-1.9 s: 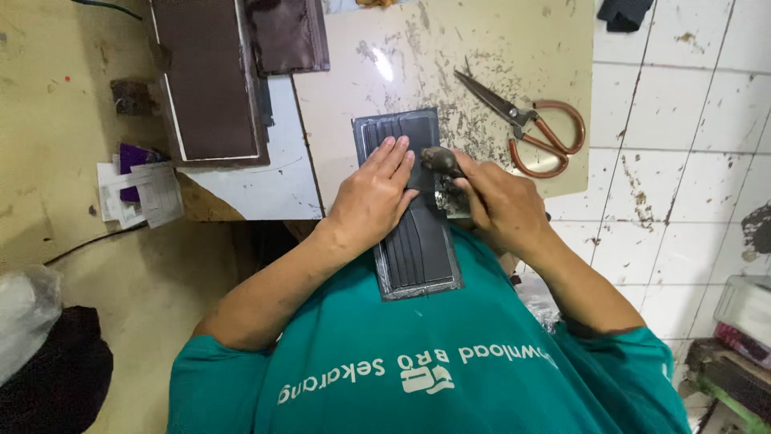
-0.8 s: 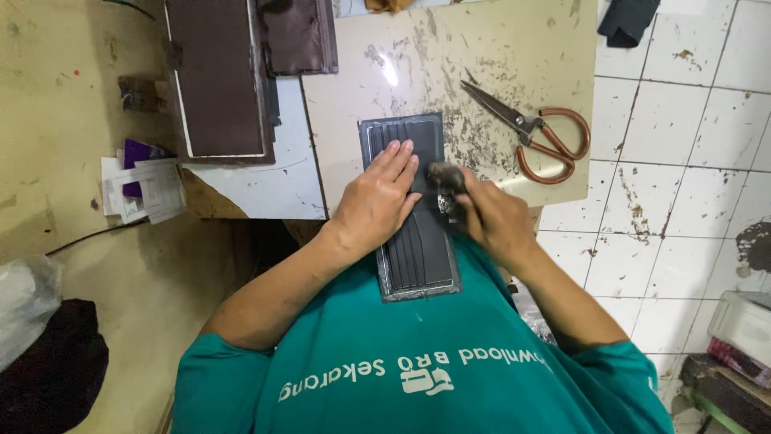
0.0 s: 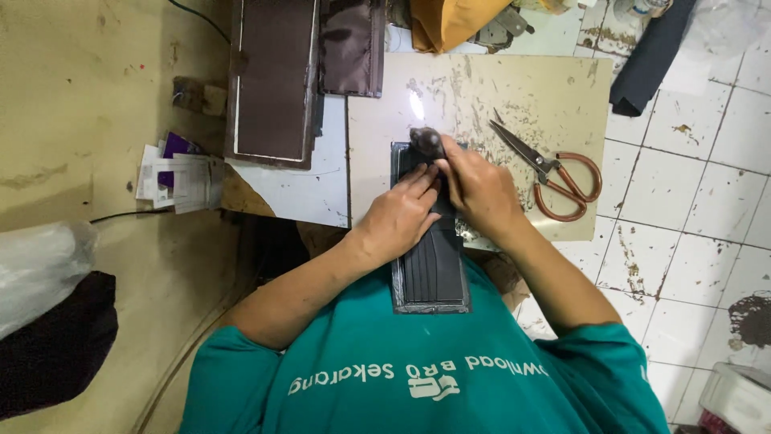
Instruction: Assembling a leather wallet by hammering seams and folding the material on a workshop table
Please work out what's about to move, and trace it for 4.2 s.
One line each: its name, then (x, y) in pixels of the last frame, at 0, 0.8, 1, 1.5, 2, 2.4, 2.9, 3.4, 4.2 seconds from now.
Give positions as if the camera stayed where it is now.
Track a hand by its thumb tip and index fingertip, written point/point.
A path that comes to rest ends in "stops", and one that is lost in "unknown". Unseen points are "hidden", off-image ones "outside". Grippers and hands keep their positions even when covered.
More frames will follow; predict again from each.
black leather wallet: (434, 231) (431, 227) (433, 227) (415, 232) (432, 188) (437, 185) (437, 175) (437, 176) (434, 223)
ball-peen hammer: (443, 157) (550, 114) (549, 115) (543, 118) stops
left hand: (438, 216)/(439, 187) (418, 282)/(380, 284) (432, 292)/(404, 286) (388, 218)/(393, 206) (432, 165)/(435, 107) (435, 151)/(442, 111) (388, 248)/(399, 190) (412, 240)/(420, 234) (414, 188)/(407, 185)
right hand: (438, 165)/(438, 135) (529, 112)/(541, 91) (530, 109)/(542, 93) (506, 133)/(519, 121) (475, 177)/(475, 163) (456, 168)/(479, 127) (459, 211)/(450, 202) (465, 194)/(456, 186) (458, 206)/(470, 173)

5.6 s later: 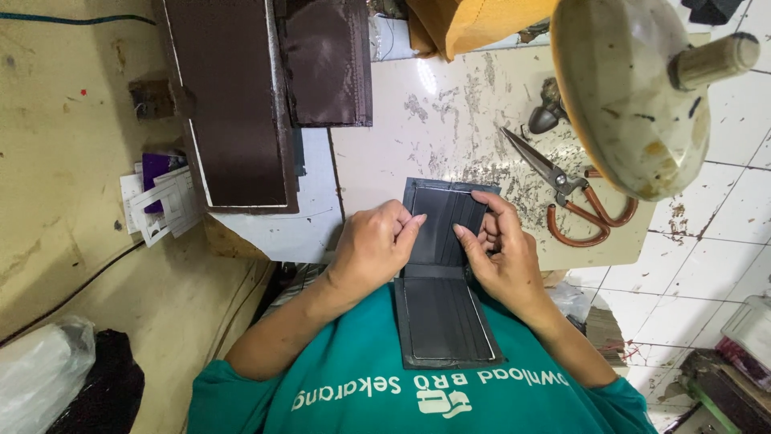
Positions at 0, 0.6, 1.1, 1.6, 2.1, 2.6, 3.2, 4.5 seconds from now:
ball-peen hammer: (554, 111) (554, 111) (554, 111) (554, 111) (554, 111) (554, 111) (554, 111) (515, 202)
left hand: (418, 220)/(406, 229) (425, 220)/(430, 198) (425, 223)/(431, 198) (424, 223)/(428, 199) (423, 224)/(428, 200) (404, 223)/(422, 198) (409, 255)/(425, 197) (402, 252)/(420, 195)
right hand: (465, 230)/(482, 192) (478, 235)/(494, 200) (475, 235)/(479, 207) (475, 236)/(479, 203) (473, 234)/(482, 199) (419, 265)/(425, 217) (413, 258)/(423, 214) (514, 239)/(522, 206)

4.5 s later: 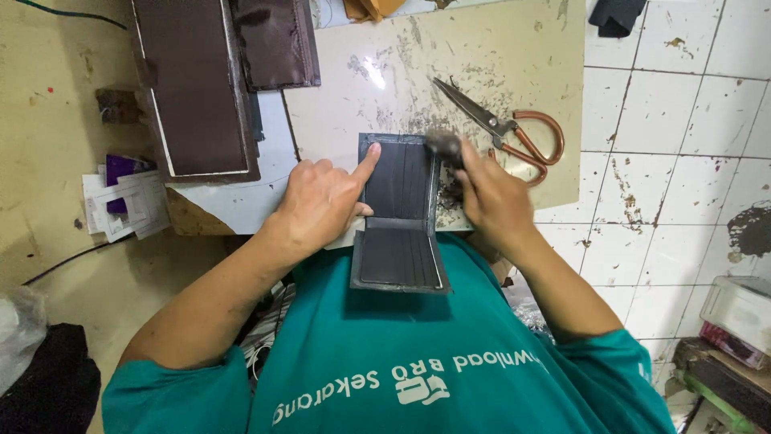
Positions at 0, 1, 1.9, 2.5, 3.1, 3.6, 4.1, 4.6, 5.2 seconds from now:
ball-peen hammer: (464, 163) (435, 155) (386, 155) (380, 195) (377, 216) (377, 233) (390, 222) (414, 164) (467, 159)
left hand: (365, 214)/(373, 153) (369, 212)/(373, 150) (369, 213)/(372, 201) (345, 242)/(353, 229) (355, 256)/(374, 256) (356, 250)/(368, 261) (358, 252)/(369, 260) (364, 260)/(375, 257) (357, 328)/(373, 253)
right hand: (461, 176)/(460, 140) (434, 169)/(429, 132) (393, 163)/(380, 132) (391, 198)/(377, 174) (394, 216)/(376, 194) (393, 232)/(376, 209) (403, 223)/(383, 199) (417, 172)/(405, 144) (464, 168)/(460, 143)

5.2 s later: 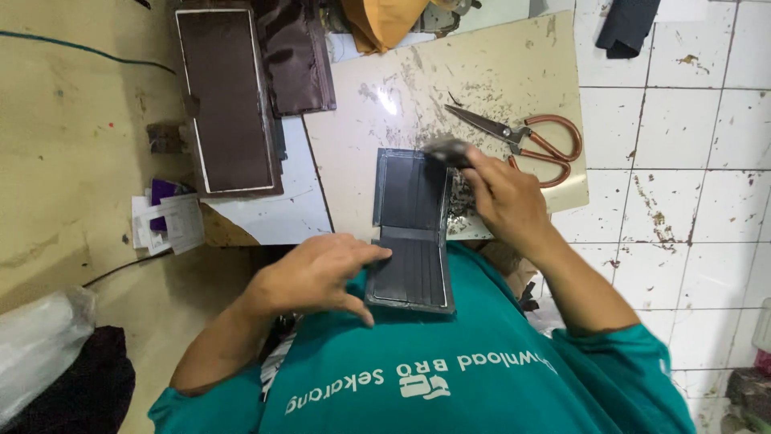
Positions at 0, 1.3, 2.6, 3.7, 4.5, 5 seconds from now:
black leather wallet: (411, 233) (413, 241) (421, 173) (432, 208) (431, 213) (426, 213)
ball-peen hammer: (466, 163) (530, 89) (546, 98) stops
left hand: (367, 325)/(383, 255) (433, 202)/(428, 159) (381, 196)/(378, 175) (466, 295)/(415, 190) (456, 291)/(413, 192) (456, 285)/(408, 193)
right hand: (466, 174)/(461, 151) (511, 87)/(516, 65) (465, 208)/(463, 175) (433, 273)/(441, 179) (436, 268)/(441, 181) (431, 282)/(430, 182)

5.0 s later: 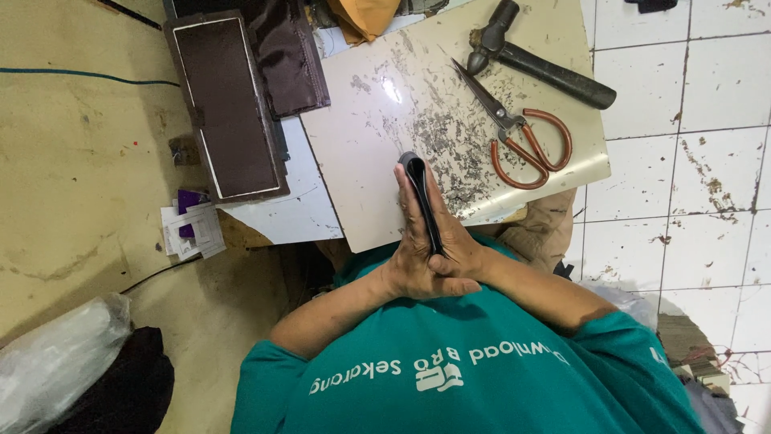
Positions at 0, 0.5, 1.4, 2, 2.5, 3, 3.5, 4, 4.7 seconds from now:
black leather wallet: (422, 203) (426, 198) (711, 46) outside hidden hidden hidden hidden hidden
brown leather panel with white outline: (227, 108) (227, 108) (227, 108) (227, 108) (227, 108) (227, 108) (251, 114) (251, 107) (207, 114)
left hand: (456, 274)/(402, 183) (458, 271)/(389, 175) (503, 133)/(507, 108) (502, 136)/(500, 105) (510, 127)/(513, 105) (464, 118)/(466, 94) (243, 113)/(204, 113) (230, 96)/(209, 105) (228, 153)/(197, 141)
right hand: (431, 272)/(426, 170) (435, 262)/(434, 159) (767, 33)/outside (641, 7)/(634, 5) (513, 122)/(523, 76) (490, 115)/(482, 88) (483, 124)/(481, 99) (499, 132)/(504, 108) (509, 135)/(513, 108)

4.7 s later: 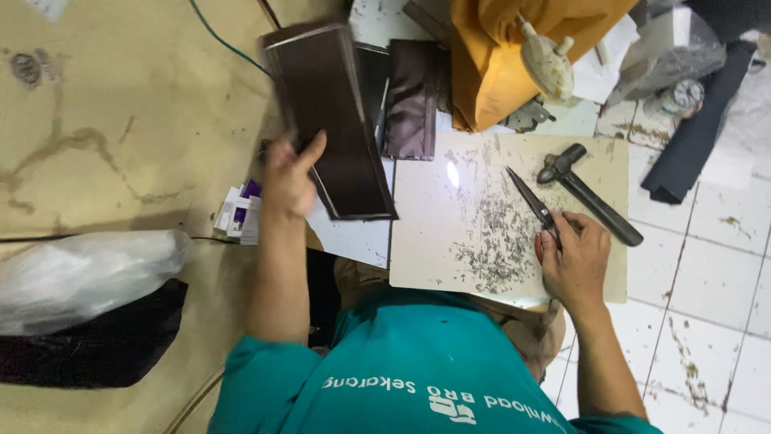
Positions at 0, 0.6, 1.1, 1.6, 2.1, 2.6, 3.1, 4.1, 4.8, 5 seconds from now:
scissors with red-brown handles: (551, 227) (580, 254) (632, 267) (559, 316) (520, 313) (515, 313) (509, 316) (509, 316) (492, 311) (492, 312)
brown leather panel with white outline: (329, 123) (483, 215) (482, 217) (477, 211) (470, 216) (474, 212) (476, 208) stops
left hand: (324, 157)/(306, 138) (459, 214)/(460, 184) (467, 218)/(459, 181) (500, 277)/(507, 237) (447, 204)/(439, 185) (456, 215)/(443, 199) stops
right hand: (545, 232)/(555, 212) (576, 286)/(588, 251) (602, 273)/(635, 269) (537, 346)/(541, 314) (524, 329)/(503, 337) (512, 323)/(500, 329) (496, 331)/(495, 327) (497, 332)/(497, 328) (483, 326)/(480, 326) (480, 330)/(480, 329)

